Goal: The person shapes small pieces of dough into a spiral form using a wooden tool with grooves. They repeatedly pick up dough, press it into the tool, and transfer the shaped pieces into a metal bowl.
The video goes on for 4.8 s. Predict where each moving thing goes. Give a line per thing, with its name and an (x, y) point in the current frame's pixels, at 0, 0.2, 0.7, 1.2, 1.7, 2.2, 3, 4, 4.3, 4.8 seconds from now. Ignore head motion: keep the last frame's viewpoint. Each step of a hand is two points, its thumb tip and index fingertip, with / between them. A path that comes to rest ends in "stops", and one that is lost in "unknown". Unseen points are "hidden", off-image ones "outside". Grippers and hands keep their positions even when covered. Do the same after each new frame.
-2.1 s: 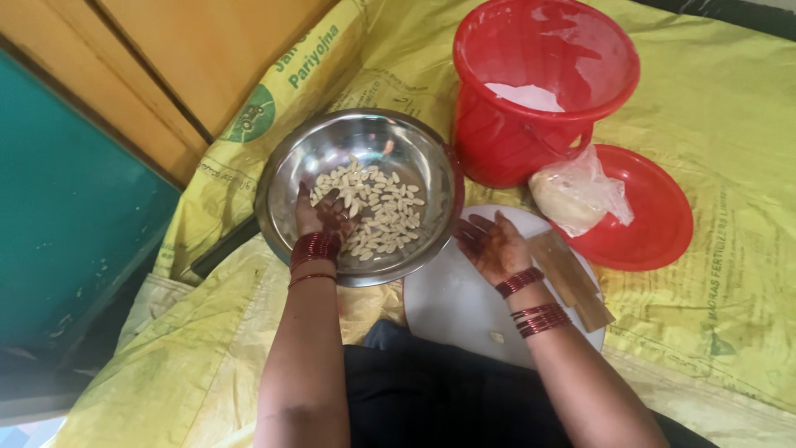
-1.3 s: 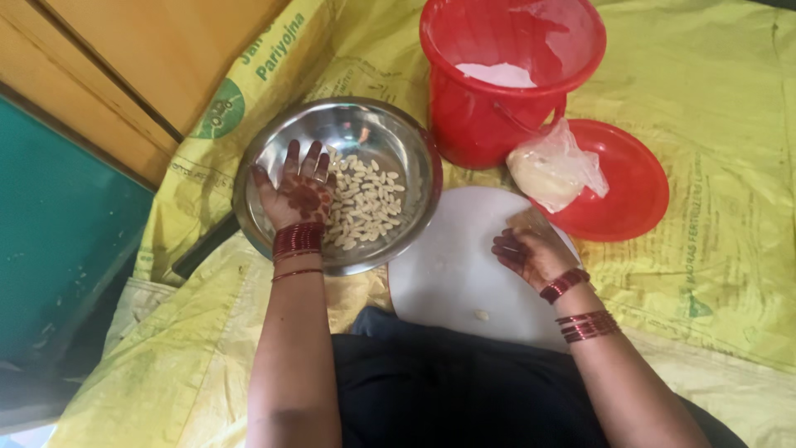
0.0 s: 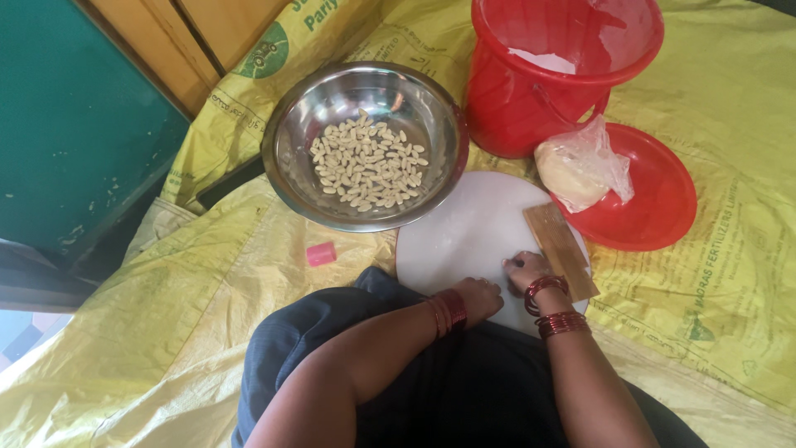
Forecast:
clear plastic bag of dough: (580, 168) (580, 168) (580, 168) (580, 168) (580, 168) (580, 168) (580, 168) (577, 168) (605, 171) (599, 171)
left hand: (486, 309)/(489, 308) (485, 300)/(496, 293) (331, 177)/(330, 168) (332, 155)/(342, 165) (381, 168)/(381, 172) (322, 157)/(315, 153) (445, 200)/(437, 201) (467, 196)/(457, 203) (468, 203)/(456, 206) (468, 205)/(456, 207)
right hand: (504, 261)/(514, 263) (505, 262)/(513, 265) (508, 260)/(512, 273) (509, 258)/(514, 269) (510, 257)/(518, 267) (506, 254)/(514, 261) (535, 247)/(545, 245) (602, 149)/(595, 159) (655, 139)/(644, 151) (610, 161)/(593, 168)

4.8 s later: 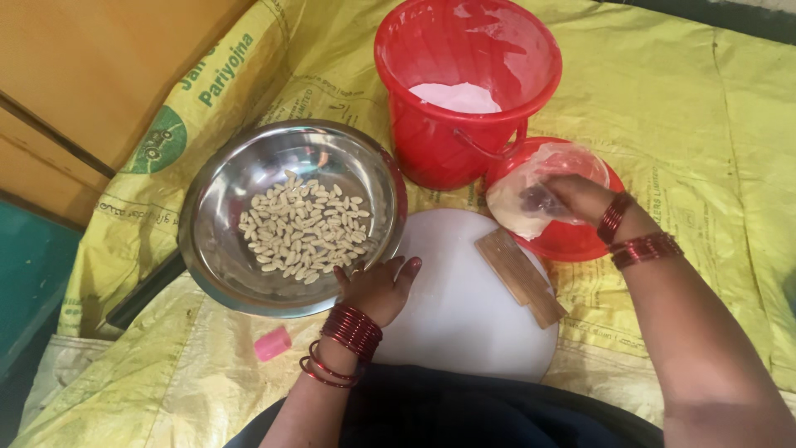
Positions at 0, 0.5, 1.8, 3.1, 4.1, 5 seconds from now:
left hand: (415, 262)/(404, 261) (414, 261)/(399, 260) (433, 286)/(411, 283) (430, 295)/(405, 289) stops

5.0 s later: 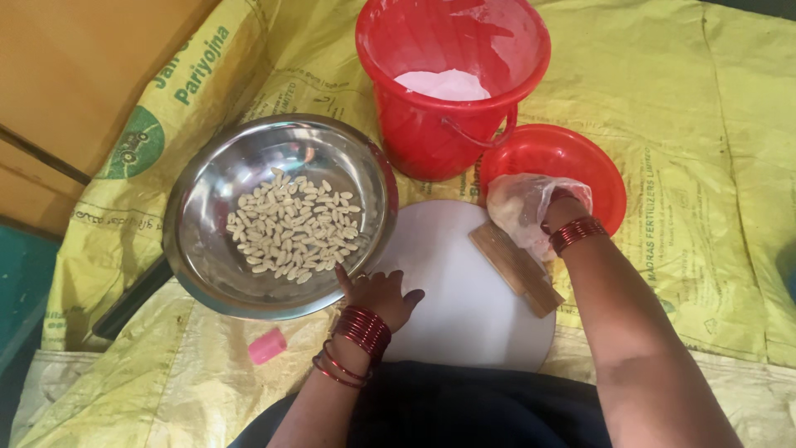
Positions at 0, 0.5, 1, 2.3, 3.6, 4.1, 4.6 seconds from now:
left hand: (420, 291)/(396, 280) (425, 296)/(400, 285) (433, 315)/(412, 300) (541, 216)/(532, 162) (542, 175)/(533, 160) (565, 188)/(554, 177) (554, 191)/(559, 176)

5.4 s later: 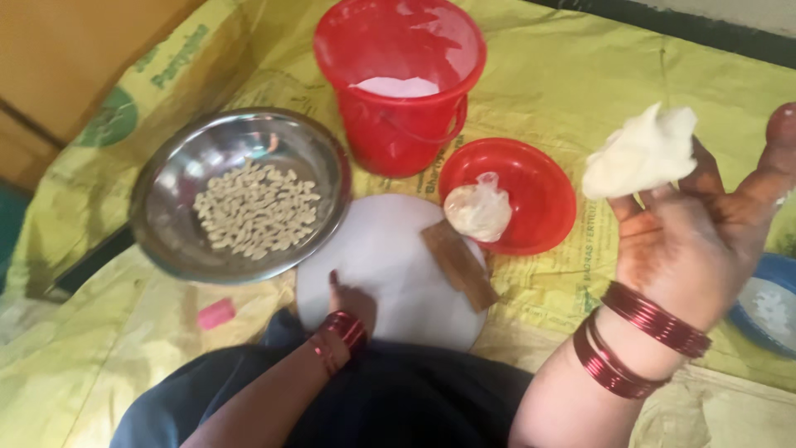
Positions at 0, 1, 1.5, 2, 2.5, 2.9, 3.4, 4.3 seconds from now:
lump of dough: (641, 153) (369, 307) (369, 307) (369, 307) (369, 307) (369, 307) (369, 307) (347, 249)
left hand: (368, 312)/(365, 302) (373, 328)/(373, 331) (367, 339)/(365, 335) (399, 362)/(397, 364) (418, 372)/(414, 372) (413, 370)/(405, 368) (406, 373)/(392, 368) (308, 269)/(284, 255)
right hand: (660, 183)/(788, 113) (466, 252)/(464, 247) (473, 255)/(468, 250) (423, 264)/(427, 261) (431, 253)/(435, 250) (428, 259)/(437, 258) (437, 252)/(427, 258) (372, 243)/(386, 222)

